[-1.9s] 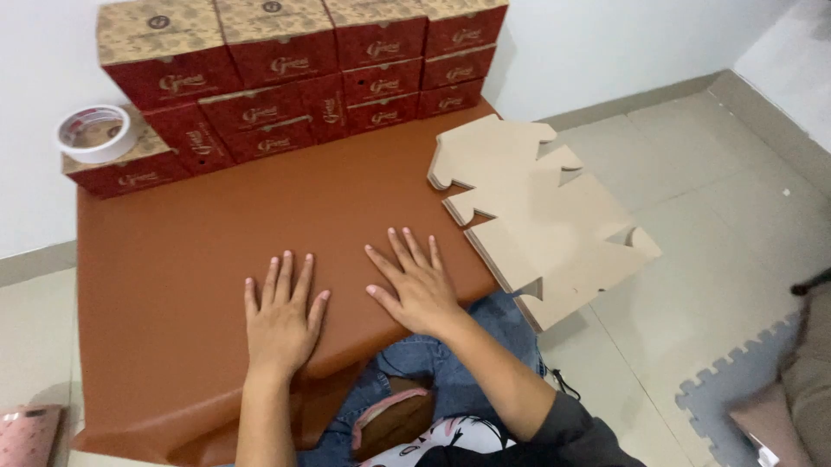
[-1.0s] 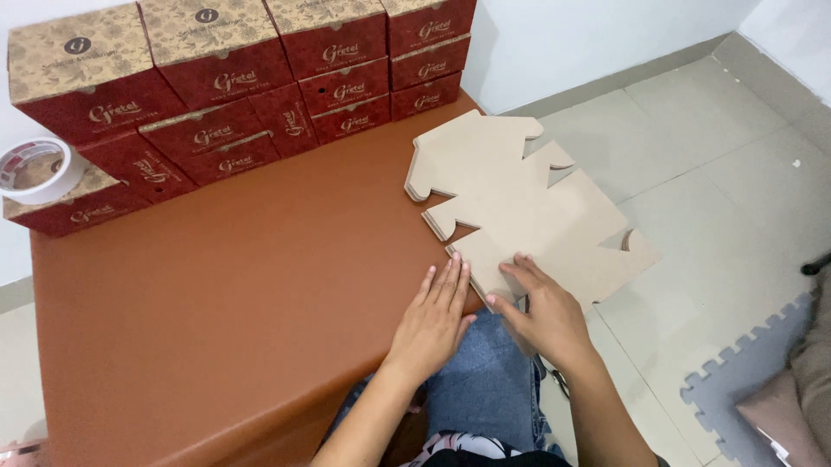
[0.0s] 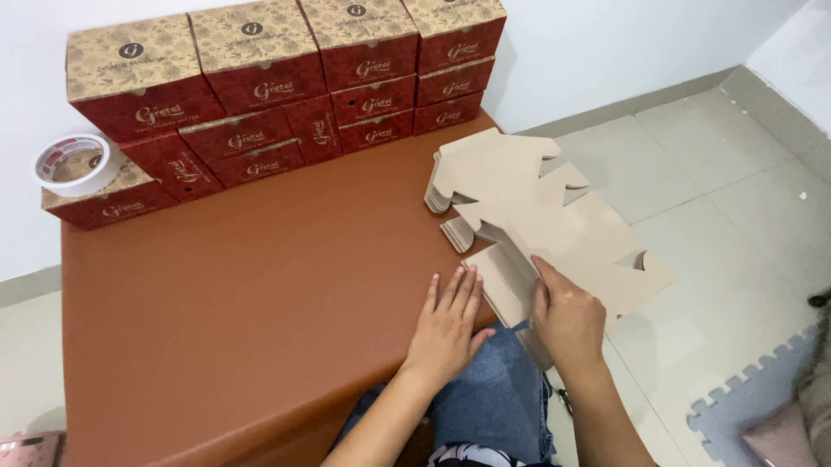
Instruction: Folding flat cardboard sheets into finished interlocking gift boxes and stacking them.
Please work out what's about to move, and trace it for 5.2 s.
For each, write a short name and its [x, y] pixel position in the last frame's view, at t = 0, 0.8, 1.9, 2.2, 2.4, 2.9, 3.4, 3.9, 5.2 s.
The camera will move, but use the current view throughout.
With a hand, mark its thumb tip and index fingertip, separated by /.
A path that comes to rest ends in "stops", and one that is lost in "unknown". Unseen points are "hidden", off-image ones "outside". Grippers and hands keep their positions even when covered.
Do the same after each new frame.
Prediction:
die-cut cardboard box sheet with red printed side: [548, 223] [320, 304] [317, 279] [307, 280] [307, 285] [313, 285] [316, 313] [312, 322] [310, 295]
left hand: [496, 333]/[481, 281] outside/[233, 417] [282, 363]/[274, 327] [272, 368]/[278, 335] [274, 365]/[278, 333] [335, 396]/[277, 323] [308, 432]/[279, 364] [239, 392]/[242, 383] [268, 342]/[249, 306]
right hand: [547, 285]/[539, 261] [238, 390]/[264, 331] [395, 325]/[383, 299] [284, 427]/[291, 357] [276, 432]/[277, 364] [387, 342]/[393, 283] [403, 384]/[399, 311] [425, 314]/[421, 306] [294, 311]/[300, 267]

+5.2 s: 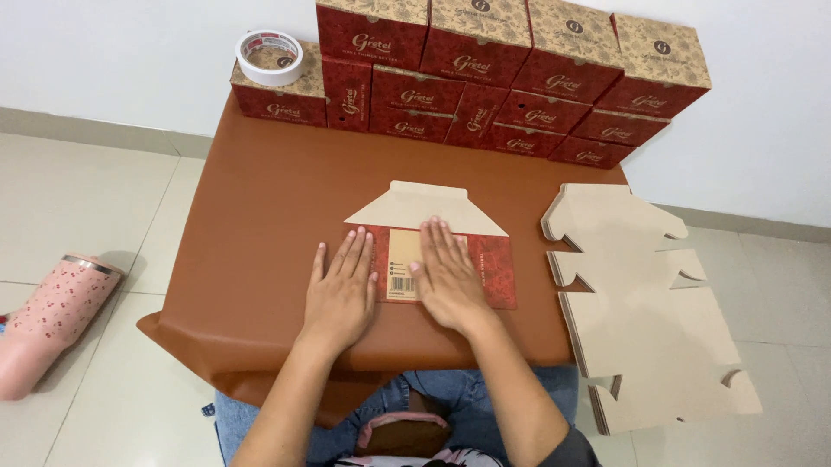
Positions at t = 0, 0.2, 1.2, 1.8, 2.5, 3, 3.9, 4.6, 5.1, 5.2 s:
die-cut cardboard box sheet with red printed side: [428, 253] [428, 253] [426, 251] [433, 249] [430, 286] [421, 280] [418, 278] [422, 267] [418, 272] [414, 271]
left hand: [373, 277]/[369, 239] [384, 280]/[371, 240] [380, 268]/[352, 198] [347, 249]/[367, 232] [368, 281]/[358, 262] [371, 271]/[361, 242] [359, 268]/[362, 245] [391, 257]/[401, 193] [392, 256]/[398, 225] [392, 255]/[392, 221]
right hand: [414, 260]/[425, 226] [463, 263]/[479, 229] [469, 267]/[487, 220] [503, 267]/[477, 243] [491, 291]/[487, 290] [469, 282]/[459, 254] [438, 267]/[450, 233] [445, 255]/[450, 203] [443, 254]/[444, 220] [420, 245]/[427, 216]

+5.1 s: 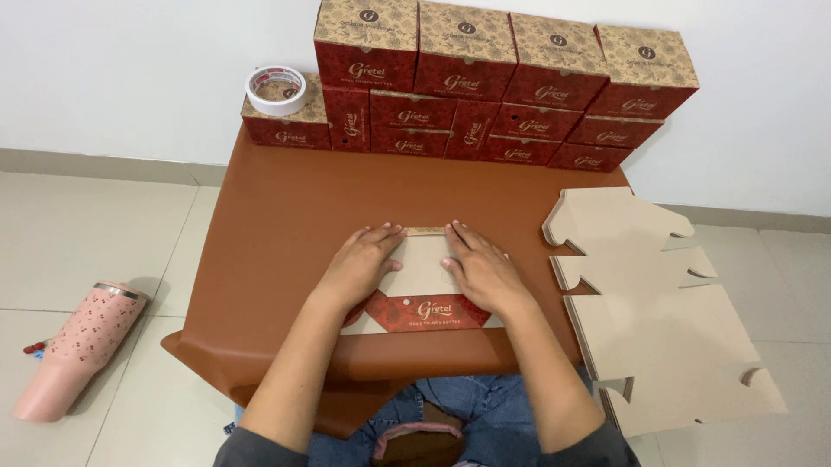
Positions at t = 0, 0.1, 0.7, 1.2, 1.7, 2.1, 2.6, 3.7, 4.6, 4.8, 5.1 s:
die-cut cardboard box sheet with red printed side: [425, 283] [420, 282] [426, 282] [434, 294] [409, 279] [376, 280] [371, 293] [411, 287] [424, 289] stops
left hand: [398, 268]/[402, 238] [398, 267]/[397, 235] [396, 267]/[388, 235] [393, 232]/[387, 236] [345, 234]/[346, 217] [277, 244]/[276, 232] [260, 290]/[255, 281] [315, 274]/[312, 251] [384, 293]/[372, 253] [389, 304]/[372, 260] [385, 274]/[368, 236]
right hand: [447, 264]/[447, 231] [424, 257]/[430, 228] [458, 251]/[467, 231] [500, 265]/[498, 237] [472, 249]/[462, 221] [470, 305]/[450, 301] [426, 337]/[419, 298] [434, 348]/[436, 305] [417, 318]/[420, 284] [420, 309]/[414, 279] [414, 313]/[412, 285]

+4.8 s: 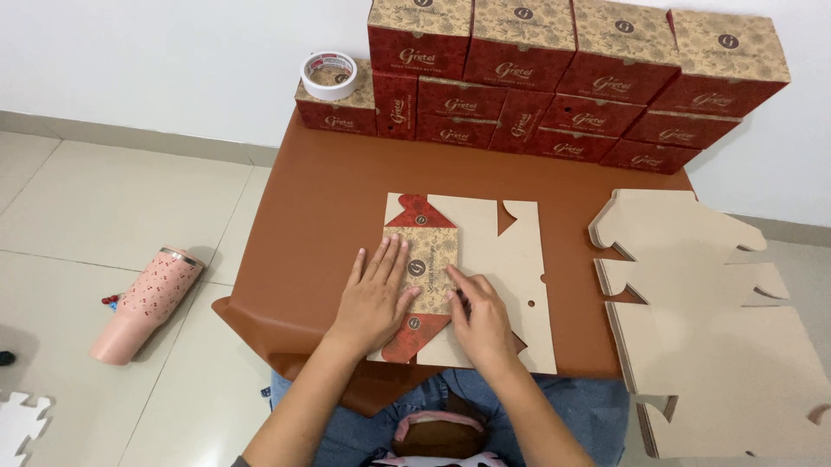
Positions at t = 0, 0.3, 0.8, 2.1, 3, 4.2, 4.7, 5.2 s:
die-cut cardboard box sheet with red printed side: [452, 279] [453, 281] [452, 277] [462, 261] stops
left hand: [420, 289]/[407, 245] [419, 260]/[405, 221] [411, 337]/[391, 288] [365, 295]/[353, 263] [365, 289]/[371, 280] [389, 288]/[372, 265] [402, 298]/[433, 282] [416, 298]/[430, 282]
right hand: [451, 298]/[447, 267] [444, 301]/[445, 273] [441, 300]/[442, 272] [439, 373]/[446, 293] [381, 326]/[398, 282] [450, 295]/[440, 281] [444, 304]/[446, 274] [409, 332]/[430, 295]

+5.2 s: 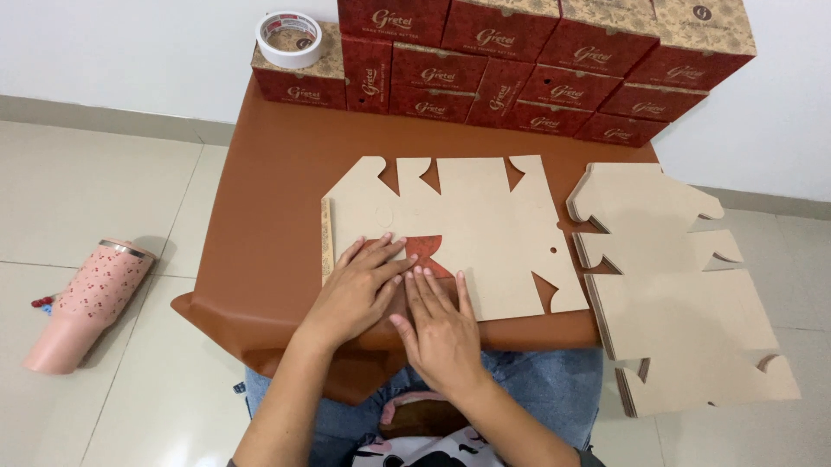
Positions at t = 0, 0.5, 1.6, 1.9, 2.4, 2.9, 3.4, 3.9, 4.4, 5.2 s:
die-cut cardboard box sheet with red printed side: [448, 236] [449, 231] [454, 236] [455, 232] [456, 232] [453, 227] [455, 227] [444, 229] [384, 234] [371, 232]
left hand: [398, 280]/[411, 262] [416, 273]/[413, 264] [445, 273]/[413, 232] [446, 267]/[413, 227] [484, 289]/[515, 259] [511, 302]/[520, 263] [508, 302]/[517, 257] [461, 298]/[462, 269] [408, 303]/[408, 282] [415, 289]/[415, 248]
right hand: [392, 316]/[412, 276] [501, 317]/[499, 279] [455, 320]/[470, 284] [458, 310]/[462, 277] [574, 335]/[550, 300] [549, 300]/[554, 272] [523, 311]/[539, 271] [495, 327]/[501, 293] [496, 262]/[517, 238] [443, 296]/[440, 259]

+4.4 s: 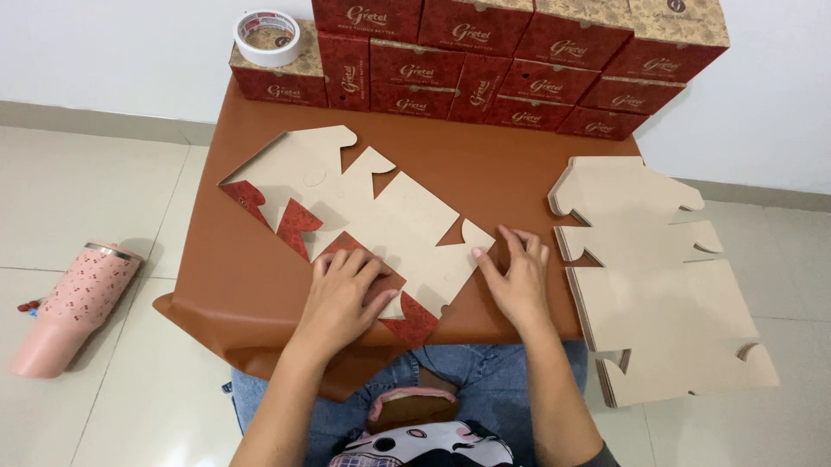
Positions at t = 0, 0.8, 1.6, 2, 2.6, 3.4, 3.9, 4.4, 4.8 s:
die-cut cardboard box sheet with red printed side: [364, 227] [350, 225] [361, 229] [387, 234] stops
left hand: [388, 296]/[388, 275] [393, 281]/[393, 240] [396, 286]/[403, 250] [421, 297]/[421, 240] [425, 302]/[411, 235] [425, 300]/[417, 240] [424, 294]/[408, 225] [432, 295]/[391, 220] [441, 301]/[393, 222]
right hand: [476, 255]/[499, 231] [421, 288]/[420, 252] [445, 259]/[467, 219] [487, 247]/[484, 237] [431, 262]/[417, 239] [470, 244]/[447, 220] [421, 210]/[397, 199] [389, 227]/[387, 186] [409, 235]/[399, 200]

